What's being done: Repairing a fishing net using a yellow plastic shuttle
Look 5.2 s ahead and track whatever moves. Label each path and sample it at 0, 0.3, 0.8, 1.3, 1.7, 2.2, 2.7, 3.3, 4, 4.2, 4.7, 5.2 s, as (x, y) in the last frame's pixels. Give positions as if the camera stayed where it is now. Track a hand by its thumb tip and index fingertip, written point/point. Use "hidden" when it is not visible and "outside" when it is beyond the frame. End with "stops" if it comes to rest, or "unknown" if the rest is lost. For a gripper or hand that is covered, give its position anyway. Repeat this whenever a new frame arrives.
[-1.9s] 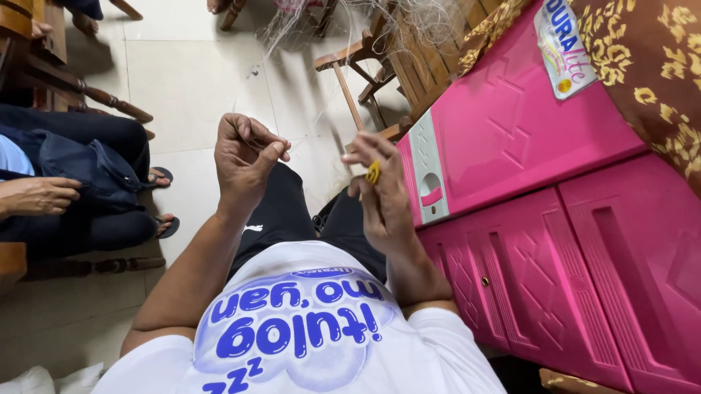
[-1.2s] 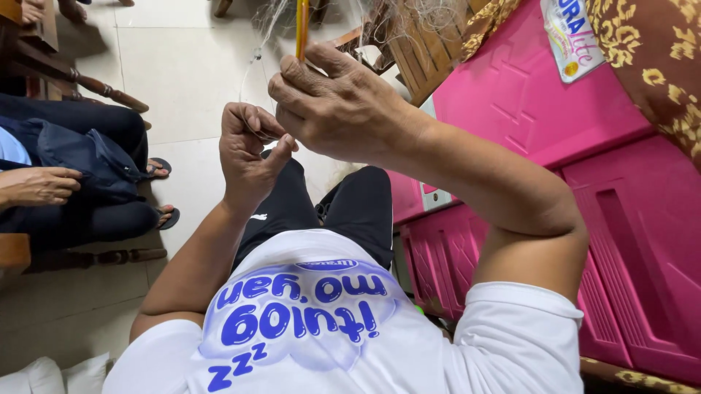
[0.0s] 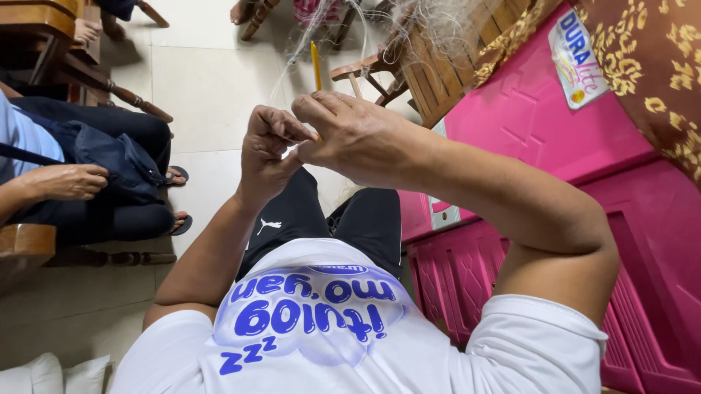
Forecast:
yellow plastic netting shuttle: (318, 82) (308, 94) (311, 115) (329, 244) (329, 202) (343, 214) (344, 160) (347, 162) (402, 229) (388, 193) (354, 222) (343, 224)
translucent nylon fishing net: (394, 31) (393, 36) (398, 39) (402, 37) (410, 41) (412, 47) (417, 46) (418, 48) (407, 41) (417, 43) (433, 50) (439, 37)
left hand: (310, 144)/(281, 133) (305, 143)/(277, 136) (301, 142)/(272, 136) (305, 141)/(274, 134) (314, 151)/(284, 145) (305, 160)/(295, 156) (313, 161)/(298, 154) (314, 163)/(308, 156) (282, 141)/(272, 135) (303, 156)/(303, 137) (322, 158)/(325, 156) (353, 127)/(367, 132)
right hand: (315, 145)/(312, 149) (313, 147)/(315, 151) (314, 171)/(317, 178) (332, 263)/(313, 266) (311, 193)/(307, 183) (324, 198)/(315, 188) (347, 164)/(340, 148) (327, 169)/(326, 163) (421, 256)/(391, 252) (391, 196)/(383, 190) (355, 224)/(340, 206) (338, 235)/(330, 204)

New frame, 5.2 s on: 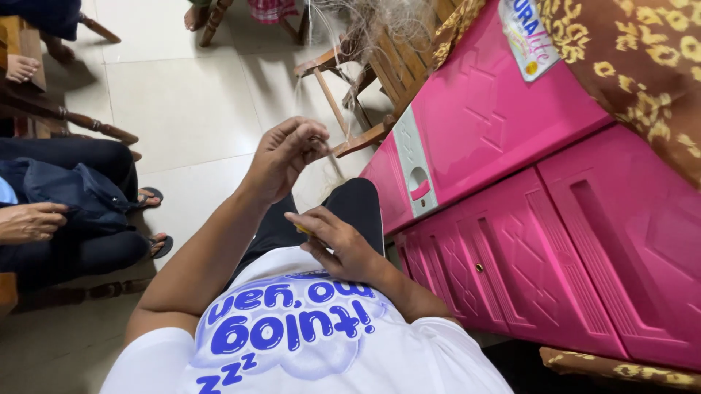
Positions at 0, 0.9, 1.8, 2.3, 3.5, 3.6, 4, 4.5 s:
yellow plastic netting shuttle: (303, 230) (420, 209) (435, 199) (427, 202) (411, 206) stops
translucent nylon fishing net: (378, 22) (378, 6) outside (368, 10) (367, 14) (370, 16) (367, 16) (364, 17)
left hand: (304, 127)/(321, 130) (238, 89)/(243, 83) (238, 99)/(245, 97) (250, 111)/(256, 114) (238, 113)/(245, 117) (237, 113)/(245, 116) (233, 114)/(242, 118) (231, 113)/(239, 116)
right hand: (300, 242)/(286, 212) (413, 193)/(409, 192) (447, 172)/(444, 169) (439, 175)/(436, 172) (421, 178)/(418, 175) (420, 177)/(417, 176) (416, 177)/(414, 175) (414, 176)/(411, 173)

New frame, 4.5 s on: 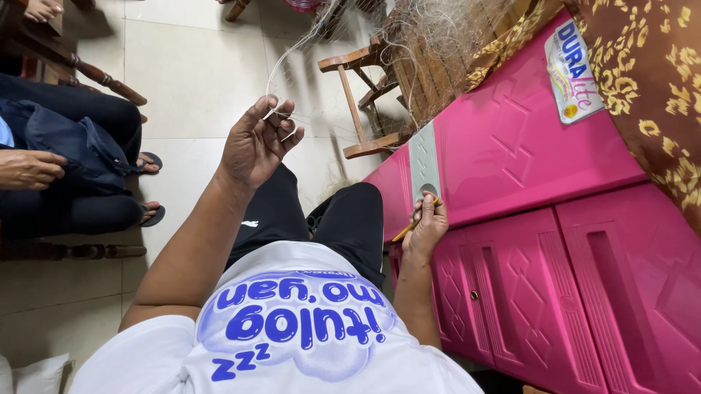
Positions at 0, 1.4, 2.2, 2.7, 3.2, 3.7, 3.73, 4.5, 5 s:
translucent nylon fishing net: (419, 31) (421, 39) (426, 50) (431, 54) (434, 61) (441, 63) (442, 64) (425, 73) (425, 75)
left hand: (264, 100)/(271, 105) (308, 135)/(307, 112) (301, 126)/(300, 128) (308, 128)/(307, 125) (326, 143)/(326, 122) (307, 137)/(304, 140) (307, 136)/(305, 138) (314, 143)/(307, 146) (308, 132)/(303, 136)
right hand: (429, 195)/(426, 192) (426, 195)/(423, 193) (426, 193)/(423, 191) (427, 195)/(424, 193) (429, 196)/(425, 194) (427, 196)/(424, 194) (427, 196)/(424, 194) (425, 196)/(421, 194) (418, 199)/(413, 196)

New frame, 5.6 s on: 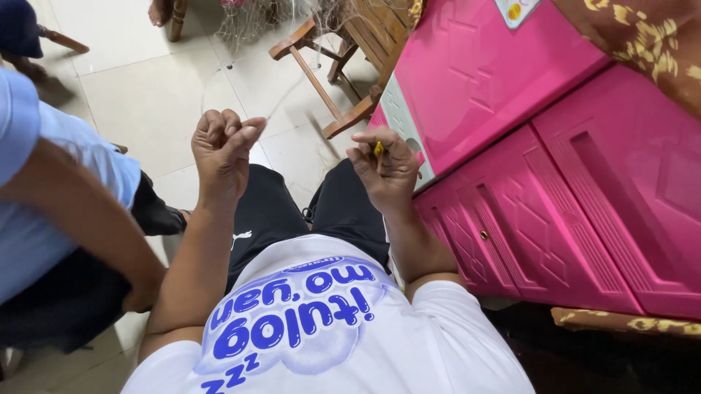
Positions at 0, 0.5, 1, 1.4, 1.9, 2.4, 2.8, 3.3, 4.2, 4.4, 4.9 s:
yellow plastic netting shuttle: (379, 150) (338, 115) (320, 147) (323, 162) (321, 162) (322, 160) (321, 162) (320, 161) (324, 164) stops
translucent nylon fishing net: (318, 17) (327, 10) (340, 18) (341, 36) (338, 35) (337, 38) (336, 38) (340, 35) (341, 24) (342, 23) (346, 19)
left hand: (247, 128)/(214, 140) (253, 139)/(216, 143) (261, 127)/(225, 128) (256, 121)/(238, 114) (272, 124)/(279, 119) (285, 135)/(276, 125) (281, 129)/(272, 125) (283, 132)/(274, 129) (297, 133)/(293, 127) (296, 129)/(295, 124) (296, 125)/(299, 119)
right hand: (347, 151)/(357, 137) (319, 105)/(318, 92) (305, 117)/(298, 117) (306, 135)/(302, 135) (303, 138)/(299, 138) (305, 135)/(301, 137) (304, 135)/(297, 132) (306, 139)/(302, 133) (307, 140)/(310, 137) (310, 141)/(316, 143) (310, 145)/(317, 144)

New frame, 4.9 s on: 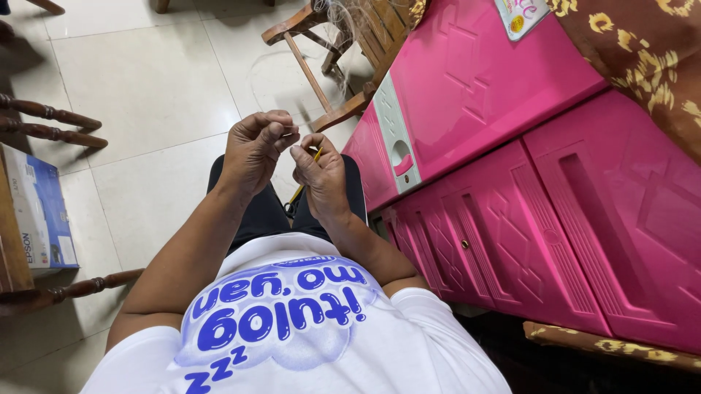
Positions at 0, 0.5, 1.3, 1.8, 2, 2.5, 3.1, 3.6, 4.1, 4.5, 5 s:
yellow plastic netting shuttle: (308, 172) (300, 181) (296, 156) (310, 153) (293, 202) (321, 189) (327, 167) (262, 136) (254, 189) (339, 201) (296, 223)
translucent nylon fishing net: (342, 17) (341, 16) outside outside outside outside outside outside outside (319, 4) (319, 27)
left hand: (281, 124)/(284, 118) (247, 122)/(255, 125) (247, 129)/(253, 131) (235, 135)/(241, 136) (236, 139)/(240, 140) (224, 151)/(227, 152) (219, 150)/(224, 150) (228, 157)/(233, 157) (239, 162)/(241, 161) (218, 147)/(221, 148) (260, 175)/(247, 167)
right hand: (294, 147)/(302, 146) (301, 155)/(297, 140) (288, 132)/(285, 116) (325, 158)/(328, 154) (298, 242)/(290, 249) (318, 187)/(319, 185) (329, 172)/(317, 164) (265, 145)/(263, 129) (259, 195)/(257, 195) (308, 188)/(312, 154) (266, 213)/(246, 207)

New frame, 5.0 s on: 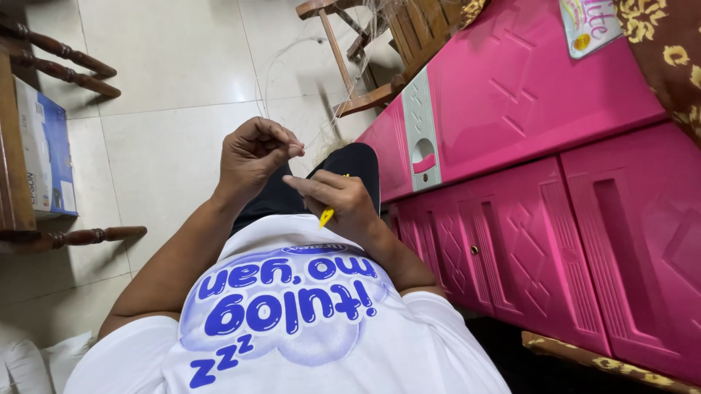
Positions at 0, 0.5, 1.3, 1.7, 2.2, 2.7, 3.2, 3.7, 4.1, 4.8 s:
yellow plastic netting shuttle: (333, 205) (339, 135) (328, 59) (306, 105) (296, 115) (343, 195) (346, 173) (363, 165) (361, 168) (333, 151)
translucent nylon fishing net: (389, 9) outside outside outside outside outside outside outside outside outside
left hand: (299, 150)/(287, 140) (299, 119)/(285, 113) (285, 97)/(277, 94) (274, 114)/(268, 111) (275, 115)/(270, 110) (271, 108)/(264, 108) (260, 107)/(251, 104) (243, 102)/(230, 100) (236, 106)/(223, 100) (265, 106)/(262, 108)
right hand: (304, 190)/(287, 181) (282, 112)/(326, 67) (326, 64)/(326, 30) (312, 107)/(309, 96) (309, 110)/(299, 108) (339, 215)/(345, 207) (337, 168)/(328, 159) (352, 160)/(344, 156) (348, 163)/(341, 161) (301, 201)/(286, 132)

